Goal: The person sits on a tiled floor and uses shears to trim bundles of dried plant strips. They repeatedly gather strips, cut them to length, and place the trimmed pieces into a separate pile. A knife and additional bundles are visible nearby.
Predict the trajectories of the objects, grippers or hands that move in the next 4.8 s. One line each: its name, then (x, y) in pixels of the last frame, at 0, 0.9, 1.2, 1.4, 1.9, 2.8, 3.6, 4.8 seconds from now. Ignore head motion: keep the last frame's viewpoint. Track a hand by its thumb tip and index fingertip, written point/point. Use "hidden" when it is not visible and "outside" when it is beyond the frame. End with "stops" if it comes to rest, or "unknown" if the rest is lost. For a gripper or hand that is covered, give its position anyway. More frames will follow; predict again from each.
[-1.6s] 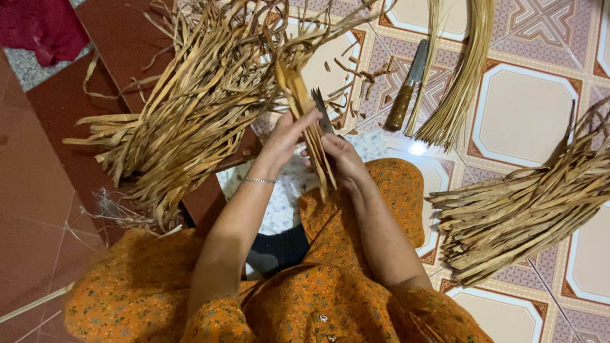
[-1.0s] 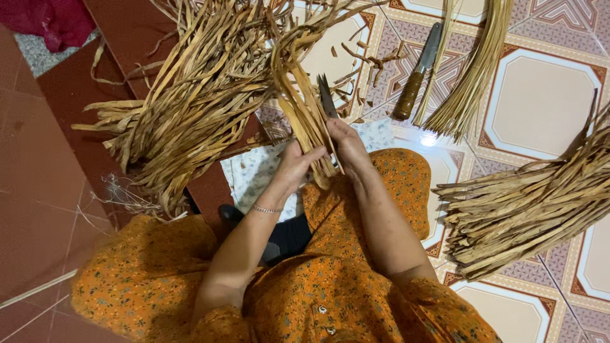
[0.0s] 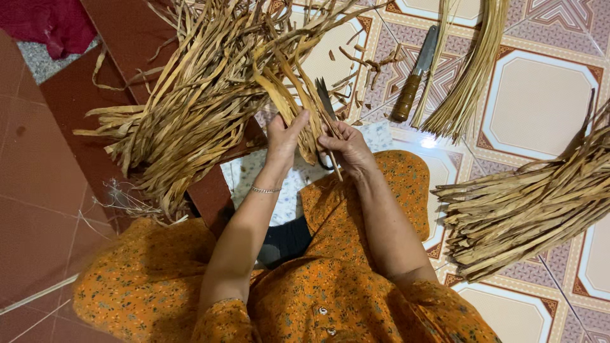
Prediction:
small bundle of dried plant strips: (297, 107) (300, 108) (294, 98) (298, 98) (302, 99) (287, 108) (303, 105) (328, 124)
left hand: (307, 114)/(303, 113) (322, 133)/(320, 125) (314, 116)/(307, 110) (311, 115)/(311, 113) (288, 95)/(304, 108) (285, 97)/(298, 97) (311, 106)/(322, 98) (314, 165)/(297, 115)
right hand: (321, 139)/(322, 129) (341, 116)/(325, 118) (325, 126)/(313, 132) (310, 141)/(309, 143) (319, 138)/(314, 131) (302, 161)/(300, 164) (328, 117)/(295, 104) (340, 83)/(330, 82)

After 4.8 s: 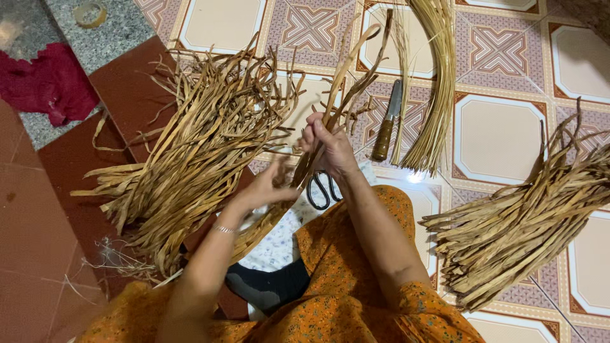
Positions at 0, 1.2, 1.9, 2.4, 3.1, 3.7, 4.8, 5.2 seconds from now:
black metal shears: (320, 177) (320, 177) (325, 167) (334, 164) (340, 159) (319, 165) (305, 181) (321, 176)
small bundle of dried plant strips: (310, 157) (267, 152) (260, 147) (262, 144) (264, 144) (259, 154) (258, 154) (252, 153)
left hand: (300, 195)/(283, 153) (280, 147)/(281, 148) (271, 134)/(270, 138) (273, 134)/(273, 134) (272, 132)/(276, 138) (258, 139)/(254, 164) (258, 133)/(254, 159) (250, 134)/(246, 159)
right hand: (317, 122)/(309, 122) (326, 165)/(337, 163) (318, 170)/(336, 159) (339, 164)/(322, 177) (346, 167)/(330, 161) (333, 163)/(308, 173) (324, 173)/(290, 185) (336, 166)/(307, 178)

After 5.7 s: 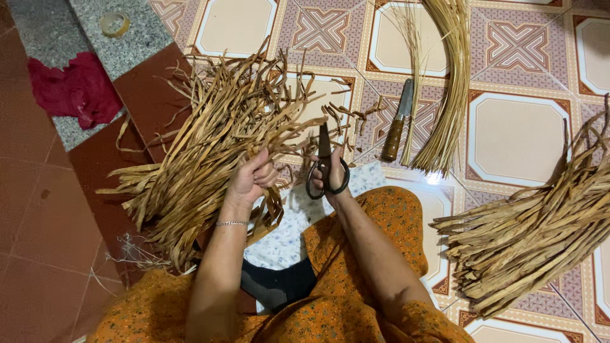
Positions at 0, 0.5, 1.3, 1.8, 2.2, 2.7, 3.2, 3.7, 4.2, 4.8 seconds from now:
black metal shears: (325, 162) (339, 160) (339, 153) (355, 151) (321, 164) (312, 171) stops
small bundle of dried plant strips: (261, 160) (259, 166) (266, 176) (263, 168) (251, 136) (253, 137) (209, 155) (281, 191) (286, 180) (301, 186)
left hand: (260, 147)/(262, 161) (271, 161)/(276, 153) (284, 182)/(288, 175) (278, 164)/(284, 161) (269, 123)/(267, 126) (251, 76)/(261, 78) (62, 152)/(64, 136) (246, 195)/(230, 177) (296, 192)/(297, 181) (303, 182)/(307, 182)
right hand: (340, 147)/(312, 160) (340, 154)/(330, 163) (349, 152)/(328, 162) (358, 147)/(342, 155) (316, 178)/(328, 164) (244, 198)/(246, 162) (307, 142)/(299, 143) (287, 177)/(279, 177) (324, 145)/(341, 114) (319, 152)/(319, 152)

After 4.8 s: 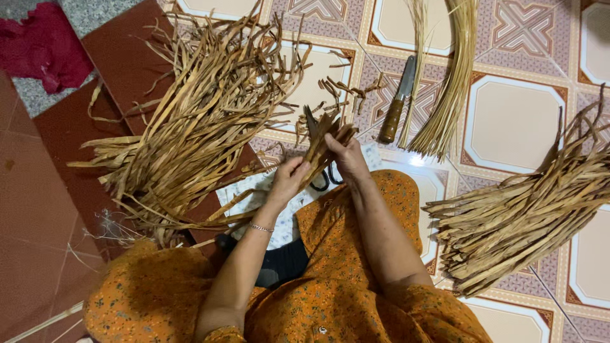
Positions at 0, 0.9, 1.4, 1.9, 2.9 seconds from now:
small bundle of dried plant strips: (305, 170) (312, 175) (280, 155) (280, 157) (287, 156)
left hand: (306, 166)/(310, 166) (322, 166)/(325, 169) (290, 141)/(288, 139) (290, 142)/(289, 142) (301, 144)/(301, 143)
right hand: (326, 136)/(325, 135) (323, 145)/(317, 140) (327, 159)/(335, 147) (325, 155)/(340, 147) (329, 162)/(318, 157)

